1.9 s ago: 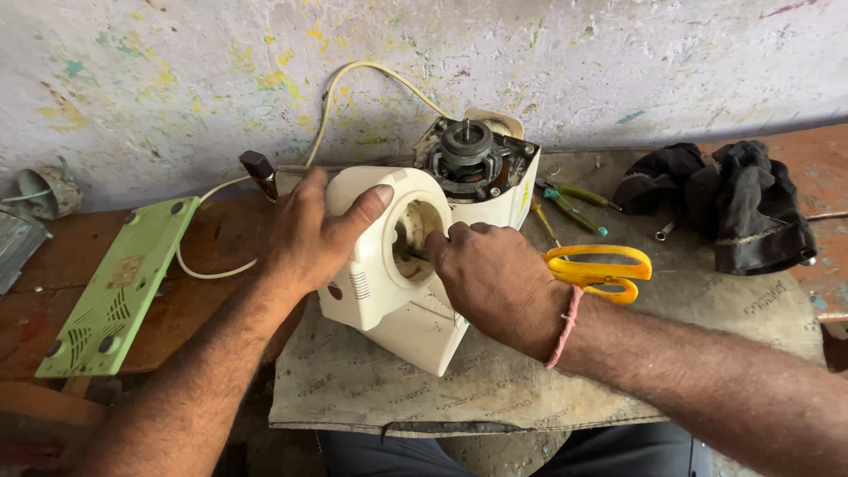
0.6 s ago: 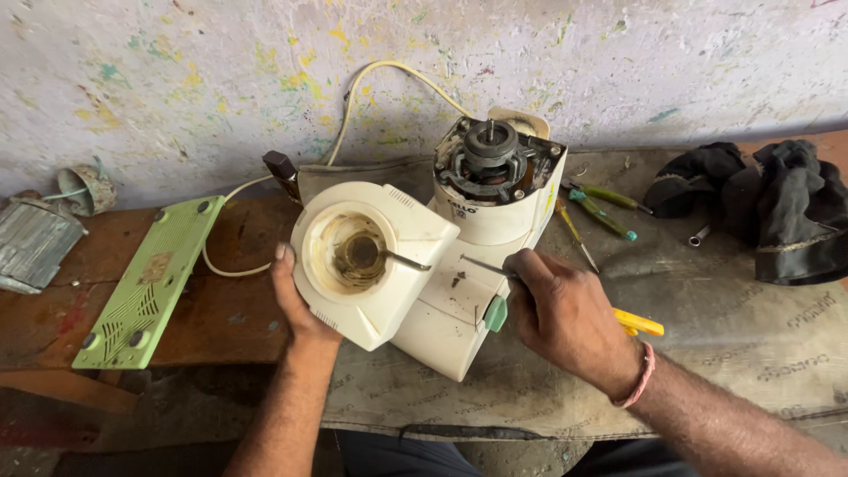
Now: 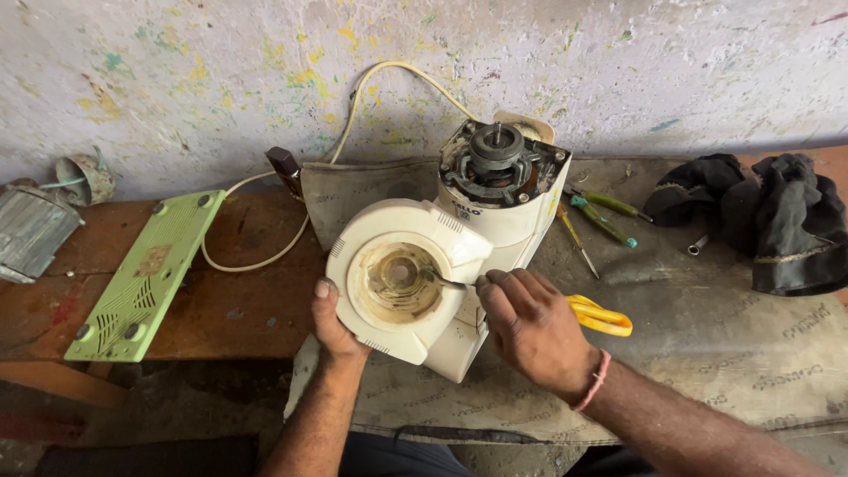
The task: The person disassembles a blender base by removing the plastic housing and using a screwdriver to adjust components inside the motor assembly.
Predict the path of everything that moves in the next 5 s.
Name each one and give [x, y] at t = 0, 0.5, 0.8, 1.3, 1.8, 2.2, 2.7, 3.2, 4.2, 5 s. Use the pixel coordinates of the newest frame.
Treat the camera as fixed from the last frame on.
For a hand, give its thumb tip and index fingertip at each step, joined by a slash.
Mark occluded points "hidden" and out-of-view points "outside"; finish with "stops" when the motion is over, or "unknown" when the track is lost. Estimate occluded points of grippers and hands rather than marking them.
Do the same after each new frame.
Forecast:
cream plastic motor housing cover: [404, 276] [408, 283] [420, 286] [405, 282] [368, 266] [401, 261] [403, 268] [400, 272] [411, 263] [417, 255]
yellow-handled scissors: [556, 303] [546, 321] [559, 338] [562, 333] [567, 322] [514, 346] [539, 276] [587, 285] [586, 281] [588, 272]
left hand: [323, 288]/[367, 247] [327, 290]/[369, 258] [342, 291]/[362, 263] [332, 294]/[358, 260] [330, 324]/[324, 279] [390, 358]/[339, 284] [412, 305]/[323, 228] [397, 300]/[315, 260] [414, 296]/[329, 256] [422, 292]/[336, 247]
right hand: [497, 308]/[484, 283] [486, 307]/[478, 301] [496, 318]/[490, 303] [503, 318]/[494, 305] [526, 307]/[530, 301] [463, 289]/[474, 252] [450, 285]/[446, 226] [506, 303]/[492, 270] [500, 300]/[472, 264] [501, 291]/[483, 270]

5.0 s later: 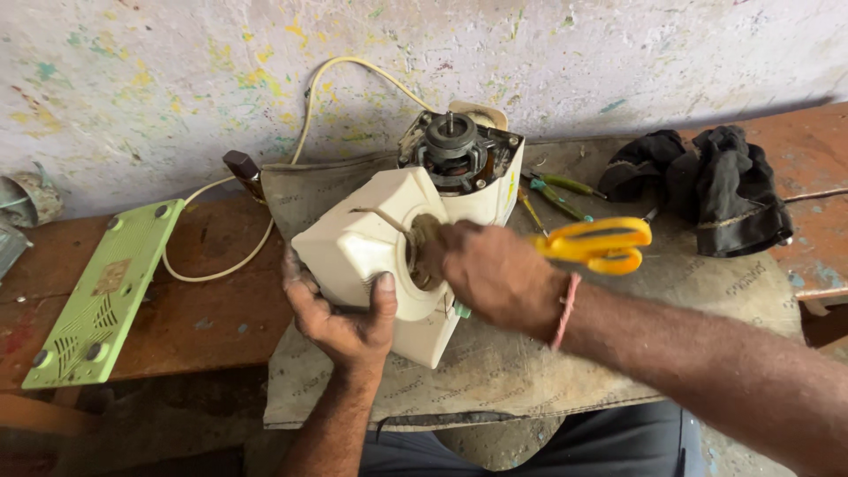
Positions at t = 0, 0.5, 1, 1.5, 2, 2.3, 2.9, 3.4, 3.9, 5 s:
cream plastic motor housing cover: [375, 242] [379, 238] [388, 242] [391, 238] [390, 238] [394, 237] [231, 241] [254, 261] [201, 248] [377, 268]
yellow-handled scissors: [543, 245] [548, 264] [555, 248] [558, 246] [556, 267] [563, 250] [605, 286] [643, 270] [656, 272] [654, 285]
yellow-handled screwdriver: [533, 213] [533, 213] [533, 213] [533, 213] [533, 213] [533, 213] [533, 213] [533, 213] [533, 213] [593, 132]
left hand: [382, 279]/[291, 241] [379, 278]/[293, 242] [397, 281]/[306, 236] [403, 276]/[313, 230] [399, 275]/[311, 231] [402, 279]/[313, 231] [280, 283]/[179, 251] [286, 306]/[250, 259] [230, 292]/[125, 257] [320, 296]/[290, 234]
right hand: [463, 271]/[443, 253] [466, 277]/[443, 253] [467, 267]/[449, 246] [471, 266]/[449, 240] [475, 279]/[445, 253] [475, 270]/[455, 242] [525, 278]/[524, 267] [569, 280]/[554, 271] [597, 287]/[582, 280] [596, 178]/[588, 160]

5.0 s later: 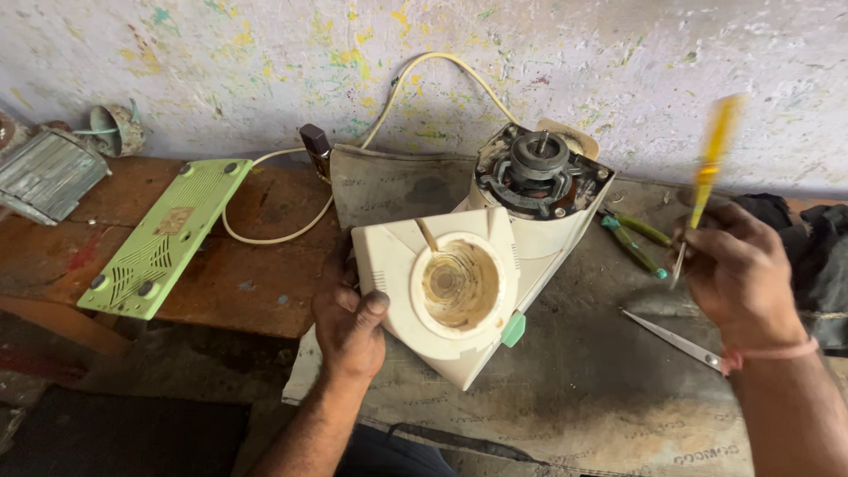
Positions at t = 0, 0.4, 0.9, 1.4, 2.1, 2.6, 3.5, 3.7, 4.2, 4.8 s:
yellow-handled screwdriver: [704, 186] [629, 369] [625, 340] [629, 345] [619, 351] [623, 341] [624, 334] [621, 340] [632, 332] [599, 317]
left hand: [381, 301]/[359, 227] [419, 306]/[362, 234] [420, 304]/[361, 232] [428, 301]/[366, 229] [428, 304]/[367, 230] [425, 305]/[367, 232] stops
right hand: [691, 233]/[685, 212] [536, 321]/[539, 317] [514, 316]/[513, 302] [518, 317]/[519, 308] [517, 313]/[522, 305] [519, 319]/[520, 311] [517, 321]/[521, 314] [515, 318]/[520, 313] [517, 307]/[523, 304] [497, 304]/[506, 301]

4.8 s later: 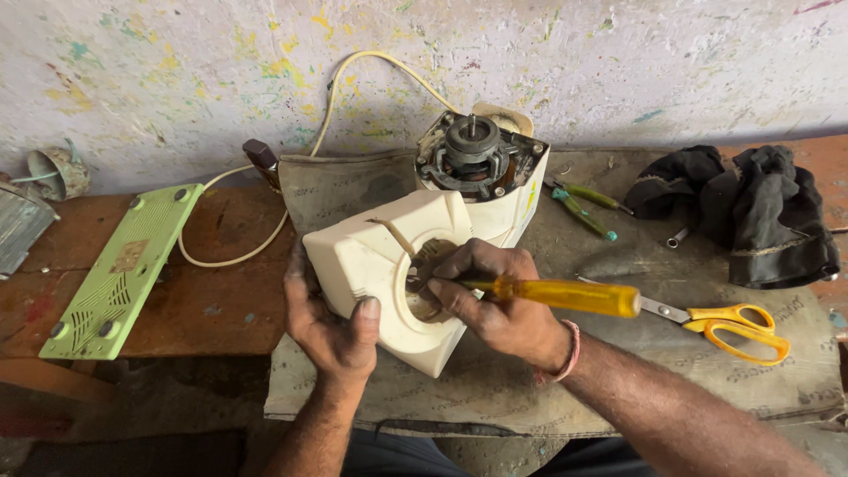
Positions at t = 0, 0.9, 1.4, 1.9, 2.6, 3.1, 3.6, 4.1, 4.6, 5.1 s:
cream plastic motor housing cover: [391, 269] [392, 268] [387, 269] [392, 269] [393, 270] [397, 272] [443, 274] [636, 171] [651, 141] [615, 129]
yellow-handled screwdriver: [533, 290] [548, 277] [537, 280] [548, 290] [551, 285] [560, 287] [759, 279] [782, 136] [778, 123] [783, 131]
left hand: [370, 307]/[308, 241] [364, 301]/[308, 238] [358, 304]/[304, 242] [366, 302]/[308, 239] [367, 303]/[311, 239] [369, 302]/[314, 239] [421, 309]/[363, 233] [597, 142]/[575, 132] [590, 125]/[591, 122] [621, 138]/[579, 130]
right hand: [443, 292]/[452, 288] [448, 286]/[452, 284] [445, 285]/[452, 286] [450, 293]/[455, 294] [454, 287]/[457, 288] [459, 287]/[463, 288] [631, 235]/[626, 234] [732, 106]/[712, 109] [727, 120]/[709, 105] [726, 127]/[717, 132]

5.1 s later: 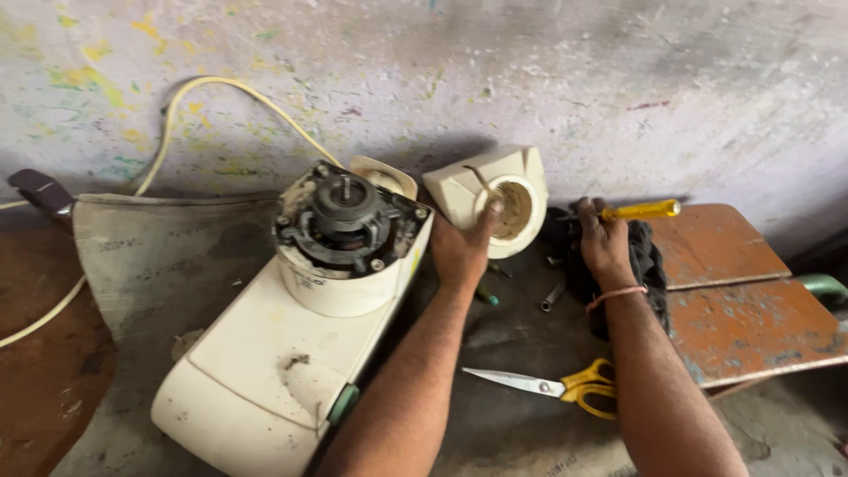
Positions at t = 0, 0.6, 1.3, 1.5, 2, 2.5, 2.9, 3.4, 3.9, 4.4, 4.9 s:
cream plastic motor housing cover: [490, 197] [476, 187] stops
yellow-handled screwdriver: [628, 212] [652, 207] [552, 236] [549, 237] [550, 240] [551, 240] [546, 241] [552, 233] [554, 227] stops
left hand: [496, 209]/[455, 193] [466, 197]/[430, 189] stops
right hand: [585, 203]/[576, 204] [582, 185]/[582, 183] [501, 203]/[506, 193] [495, 210]/[497, 200] stops

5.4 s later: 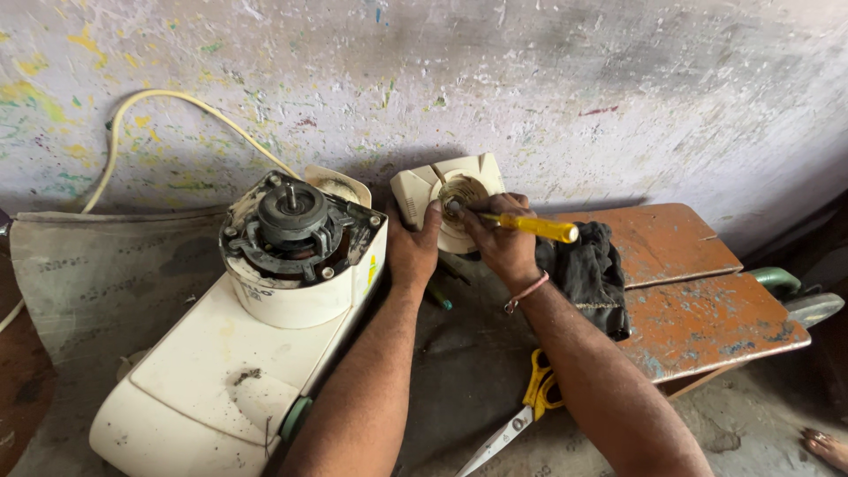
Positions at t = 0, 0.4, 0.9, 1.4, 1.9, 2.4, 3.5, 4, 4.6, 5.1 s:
yellow-handled screwdriver: [522, 223] [523, 225] [522, 222] [523, 215] [520, 220] [523, 214] [517, 235] [501, 229] [510, 226] [528, 221]

